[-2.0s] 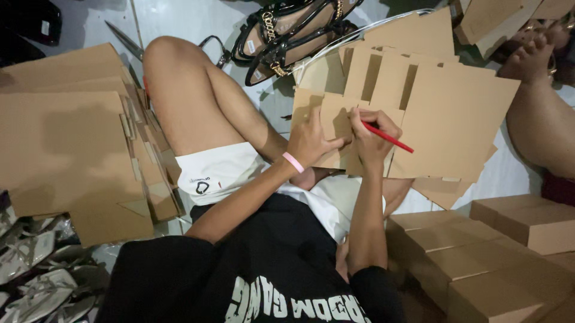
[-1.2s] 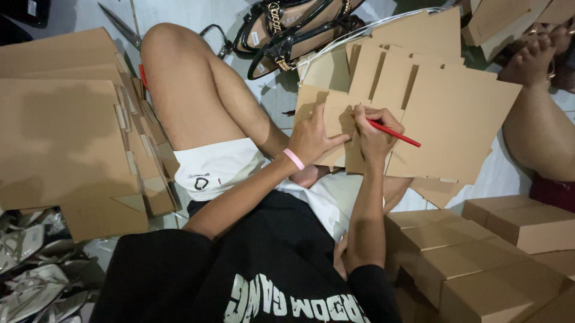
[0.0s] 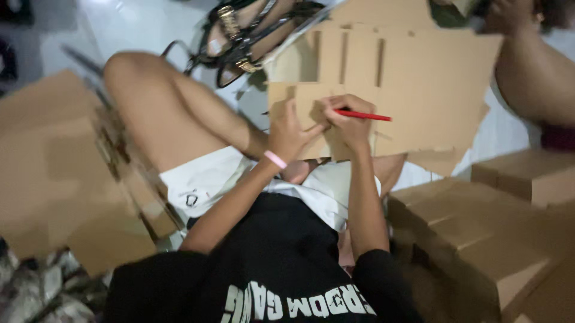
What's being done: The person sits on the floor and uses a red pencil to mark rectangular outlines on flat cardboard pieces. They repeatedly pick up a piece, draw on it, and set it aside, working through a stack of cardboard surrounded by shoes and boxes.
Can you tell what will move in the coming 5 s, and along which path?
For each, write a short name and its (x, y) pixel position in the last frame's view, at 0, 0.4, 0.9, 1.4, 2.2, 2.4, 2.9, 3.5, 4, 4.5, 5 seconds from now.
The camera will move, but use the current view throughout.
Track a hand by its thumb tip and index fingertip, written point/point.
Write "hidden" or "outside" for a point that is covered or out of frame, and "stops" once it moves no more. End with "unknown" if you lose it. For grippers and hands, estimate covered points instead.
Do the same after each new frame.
red pencil: (363, 115) (359, 110) (360, 107) (358, 105) (431, 162) (450, 150) (461, 129) (481, 164) (484, 135) (432, 140) (439, 136)
flat cardboard box blank: (447, 156) (447, 156) (447, 156) (447, 156) (447, 156) (447, 156) (490, 81) (563, 101) outside outside outside
flat cardboard box blank: (413, 97) (423, 96) (428, 92) (424, 93) (381, 88) (378, 63) (378, 44) (366, 46) (378, 50) (412, 46) (392, 69)
stack of flat cardboard blanks: (359, 31) (359, 31) (359, 31) (359, 31) (371, 20) outside (377, 21) (365, 23) (375, 25) (411, 10) (408, 3)
left hand: (326, 127)/(297, 98) (322, 123)/(297, 100) (324, 121)/(301, 100) (320, 120)/(297, 99) (282, 114)/(259, 98) (268, 106)/(245, 88) (267, 100)/(252, 88) (264, 97)/(249, 89) (278, 103)/(251, 79) (307, 113)/(279, 79) (305, 123)/(280, 88)
right hand: (327, 104)/(330, 108) (327, 101)/(335, 108) (329, 99)/(338, 107) (327, 101)/(335, 106) (426, 125)/(423, 124) (466, 138)/(471, 151) (462, 118)/(452, 123) (479, 152)/(479, 149) (497, 114)/(499, 105) (443, 128)/(437, 119) (440, 117)/(437, 118)

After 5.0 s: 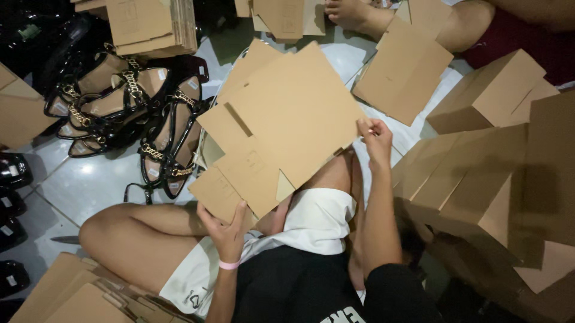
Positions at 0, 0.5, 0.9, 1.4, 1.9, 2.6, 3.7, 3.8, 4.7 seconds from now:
red pencil: (374, 133) (407, 173) (409, 177) (395, 162) (381, 149) (386, 153) (287, 180) (288, 182) (292, 173)
flat cardboard box blank: (283, 124) (329, 126) (386, 100) (398, 95) (404, 87) (389, 85) stops
flat cardboard box blank: hidden (229, 131) (261, 136) (259, 132) (256, 132) (266, 133) (301, 146) stops
stack of flat cardboard blanks: (254, 85) (259, 88) (283, 124) (284, 122) (280, 124) (292, 116) (280, 89) stops
left hand: (244, 204)/(209, 192) (232, 203)/(202, 191) (223, 198)/(209, 189) (221, 197)/(209, 189) (219, 198)/(206, 189) (225, 204)/(212, 197) (269, 206)/(243, 198) stops
right hand: (362, 120)/(363, 121) (389, 160)/(388, 156) (392, 159)/(396, 158) (377, 141)/(385, 138) (366, 127)/(379, 126) (392, 138)/(382, 132) (254, 179)/(264, 184) (253, 179)/(263, 185) (261, 172)/(272, 179)

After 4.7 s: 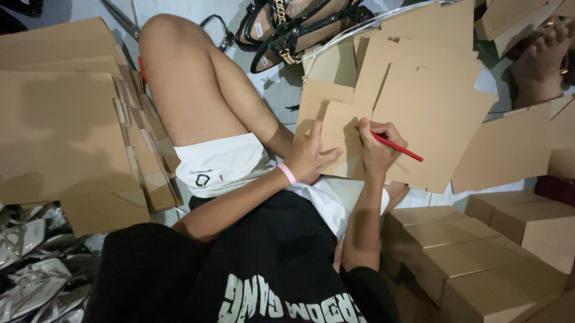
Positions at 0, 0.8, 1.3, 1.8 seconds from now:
red pencil: (394, 145) (393, 144) (431, 158) (442, 167)
flat cardboard box blank: (420, 130) (418, 128) (431, 127) (399, 96)
left hand: (340, 151)/(324, 122) (338, 151)/(321, 123) (303, 171)/(293, 165) (290, 171)/(284, 165)
right hand: (366, 118)/(369, 132) (366, 120)/(368, 133) (430, 126)/(424, 132) (452, 153)/(456, 156)

